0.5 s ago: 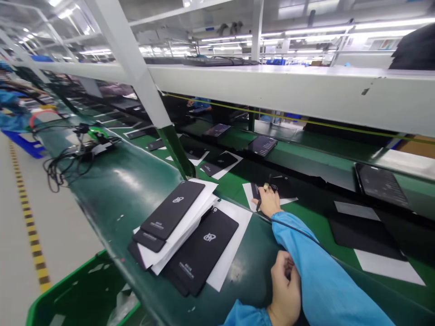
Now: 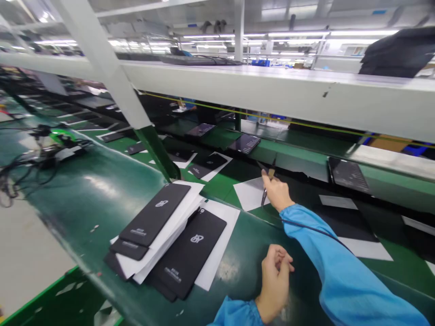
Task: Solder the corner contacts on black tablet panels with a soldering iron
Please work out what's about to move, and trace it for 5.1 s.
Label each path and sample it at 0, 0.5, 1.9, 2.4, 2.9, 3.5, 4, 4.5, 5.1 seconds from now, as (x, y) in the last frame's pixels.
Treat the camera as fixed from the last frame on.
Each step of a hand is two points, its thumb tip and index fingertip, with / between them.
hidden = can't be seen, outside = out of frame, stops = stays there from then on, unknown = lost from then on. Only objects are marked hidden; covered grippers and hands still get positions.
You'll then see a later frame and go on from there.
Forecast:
soldering iron: (269, 180) (383, 246) (361, 320) (359, 316) (359, 313) (365, 304) (360, 294) (359, 303) (365, 315)
black tablet panel: (273, 174) (323, 236) (351, 293) (352, 293) (353, 292) (354, 293) (357, 294) (358, 294) (361, 294)
left hand: (289, 255)/(288, 258) (283, 244)/(279, 236) (310, 274)/(298, 264) stops
right hand: (270, 185)/(264, 172) (366, 231)/(360, 222) (344, 312)/(336, 303) (343, 308)/(335, 299) (341, 304)/(334, 297) (346, 295)/(338, 287) (341, 286)/(334, 283) (342, 293)/(334, 288) (350, 302)/(341, 296)

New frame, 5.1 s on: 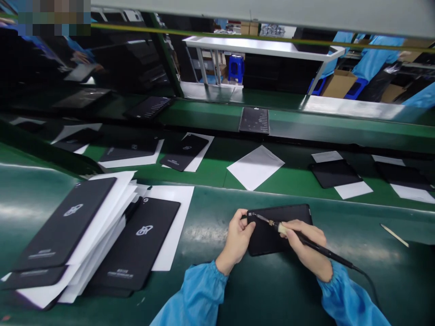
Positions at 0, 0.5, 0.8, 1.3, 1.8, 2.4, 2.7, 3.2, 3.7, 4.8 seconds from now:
soldering iron: (298, 236) (293, 238) (291, 245) (305, 235) (296, 183) (262, 176) (216, 166) (209, 170) (255, 139) (357, 226)
black tablet panel: (280, 230) (280, 229) (281, 229) (279, 229) (283, 201) (286, 180) (296, 179) stops
black tablet panel: (185, 151) (185, 151) (185, 151) (185, 151) (185, 151) (185, 151) (176, 154) (184, 156) (214, 131) (300, 235)
left hand: (260, 222)/(252, 218) (259, 222)/(252, 218) (259, 222)/(252, 218) (259, 221)/(251, 218) (255, 217)/(251, 216) (256, 223)/(255, 220) (260, 228)/(262, 226) (258, 227)/(260, 222) (252, 219)/(252, 216) (259, 220)/(252, 211)
right hand: (289, 231)/(283, 230) (284, 232)/(278, 230) (283, 238)/(275, 234) (295, 234)/(291, 223) (289, 182)/(284, 184) (257, 176)/(250, 174) (209, 173)/(207, 164) (206, 176)/(202, 168) (254, 143)/(250, 127) (340, 219)/(337, 202)

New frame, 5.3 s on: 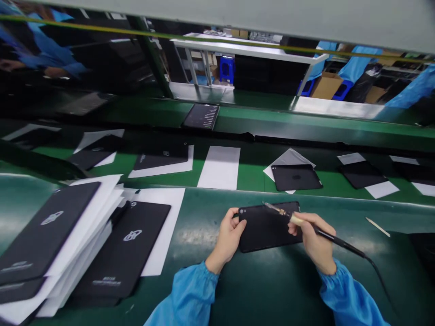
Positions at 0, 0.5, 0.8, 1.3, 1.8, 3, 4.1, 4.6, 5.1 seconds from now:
soldering iron: (309, 227) (281, 237) (280, 234) (283, 230) (281, 223) (287, 228) (292, 224) (276, 208) (274, 158)
black tablet panel: (270, 226) (267, 227) (268, 227) (269, 228) (268, 228) (269, 228) (267, 227) (265, 226) (266, 174)
right hand: (298, 220)/(294, 216) (272, 238)/(266, 234) (270, 235)/(265, 230) (273, 231)/(266, 225) (270, 226)/(264, 221) (275, 226)/(271, 225) (281, 223)/(278, 212) (269, 206)/(263, 205) (267, 158)/(261, 154)

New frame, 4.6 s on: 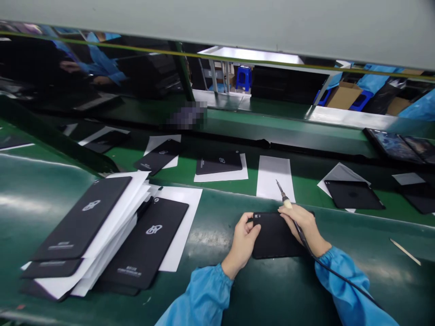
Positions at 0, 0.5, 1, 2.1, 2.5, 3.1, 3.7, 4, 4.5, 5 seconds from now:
soldering iron: (293, 217) (292, 166) (238, 165) (265, 143) (303, 197) (334, 230) (322, 233) (304, 246) (297, 246) (297, 242)
black tablet panel: (281, 235) (283, 182) (306, 185) stops
black tablet panel: (219, 161) (219, 161) (213, 163) (237, 141) (267, 197) (296, 241) (288, 234) stops
left hand: (264, 225)/(258, 219) (265, 225)/(260, 222) (265, 226)/(260, 224) (258, 221)/(254, 214) (249, 212)/(248, 204) (259, 219)/(254, 211) (263, 223)/(257, 218) (265, 227)/(257, 221) stops
right hand: (285, 215)/(279, 213) (285, 166)/(279, 161) (237, 169)/(229, 166) (262, 146)/(255, 129) (288, 193)/(290, 178) (324, 222)/(319, 212) (310, 228)/(307, 222) (295, 245)/(291, 238) (288, 247)/(283, 241) (291, 244)/(283, 238)

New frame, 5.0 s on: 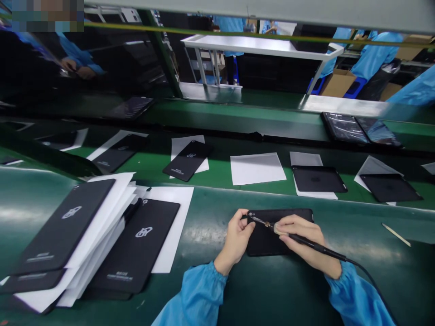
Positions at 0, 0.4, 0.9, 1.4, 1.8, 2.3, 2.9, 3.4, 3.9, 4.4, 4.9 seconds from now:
soldering iron: (290, 235) (292, 229) (297, 230) (291, 229) (295, 237) (293, 238) (310, 234) (299, 177) (232, 170) (228, 172) (310, 165)
black tablet panel: (279, 232) (279, 233) (279, 233) (279, 233) (280, 231) (280, 231) (280, 230) (288, 193) (286, 162) stops
black tablet panel: (188, 160) (188, 160) (188, 160) (188, 160) (188, 160) (188, 160) (188, 160) (188, 160) (201, 167) (207, 160) (249, 153)
left hand: (259, 223)/(252, 217) (258, 223)/(252, 217) (259, 222)/(252, 218) (259, 222)/(252, 218) (258, 222)/(251, 217) (259, 222)/(251, 218) (259, 222)/(251, 217) (262, 223)/(256, 217) (266, 232)/(262, 227) (264, 227)/(261, 227) (240, 211)/(236, 204)
right hand: (285, 237)/(277, 232) (283, 231)/(276, 227) (285, 231)/(278, 226) (280, 230)/(274, 225) (287, 234)/(283, 233) (284, 234)/(278, 232) (295, 231)/(290, 220) (294, 177)/(287, 177) (225, 180)/(224, 172) (224, 177)/(221, 173) (300, 162)/(299, 151)

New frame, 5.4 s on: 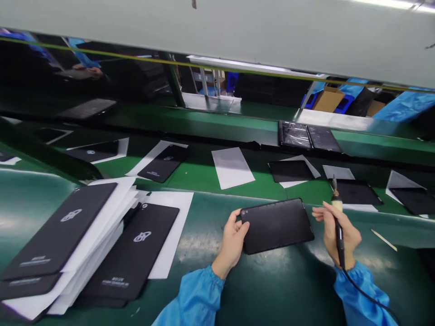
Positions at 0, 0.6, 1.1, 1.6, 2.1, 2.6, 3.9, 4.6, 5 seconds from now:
soldering iron: (338, 222) (295, 240) (288, 241) (289, 237) (288, 229) (288, 232) (286, 248) (288, 213) (290, 170)
black tablet panel: (277, 225) (276, 229) (275, 230) (277, 229) (277, 230) (276, 230) (277, 229) (274, 231) (269, 184)
left hand: (252, 222)/(247, 213) (256, 225)/(250, 221) (256, 227)/(250, 222) (257, 227)/(251, 222) (256, 227)/(250, 223) (257, 227)/(251, 223) (257, 226)/(250, 222) (256, 224)/(250, 220) (260, 228)/(256, 226)
right hand: (323, 214)/(321, 204) (286, 239)/(281, 235) (279, 240)/(273, 237) (280, 238)/(273, 233) (279, 230)/(272, 227) (279, 232)/(272, 229) (277, 242)/(273, 239) (282, 217)/(275, 213) (280, 169)/(277, 168)

